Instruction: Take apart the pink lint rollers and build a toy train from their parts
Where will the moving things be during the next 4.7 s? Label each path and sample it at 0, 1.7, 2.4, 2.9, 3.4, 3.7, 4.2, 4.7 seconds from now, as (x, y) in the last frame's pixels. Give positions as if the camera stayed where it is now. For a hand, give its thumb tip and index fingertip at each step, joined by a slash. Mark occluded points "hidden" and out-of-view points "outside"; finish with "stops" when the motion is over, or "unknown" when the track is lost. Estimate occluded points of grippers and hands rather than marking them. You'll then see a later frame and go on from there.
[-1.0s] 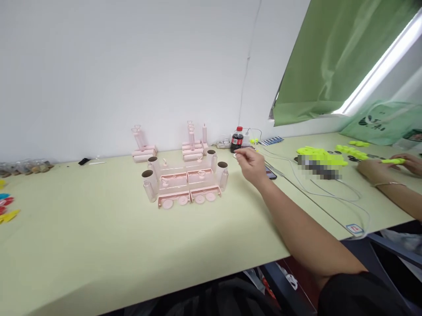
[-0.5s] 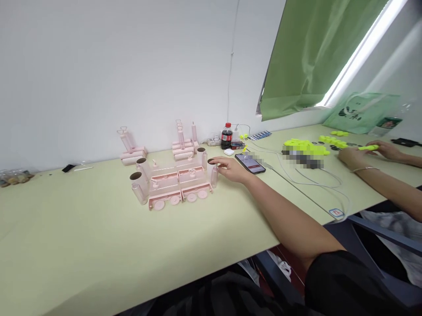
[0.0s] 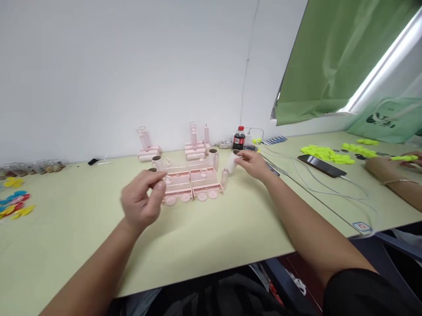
white lint roll with cardboard core: (232, 162) (192, 203) (192, 204) (192, 204) (190, 202) (189, 202) (190, 207) (185, 205)
round pink end cap: (202, 196) hidden (202, 194) (201, 195) (198, 193) (195, 193) (193, 195) (188, 193)
left hand: (160, 182)/(162, 175) (201, 210)/(199, 197) (204, 212)/(205, 195) (203, 211)/(204, 195) (200, 208)/(198, 191) (198, 207)/(191, 185) (199, 210)/(192, 187) (195, 207)/(188, 188)

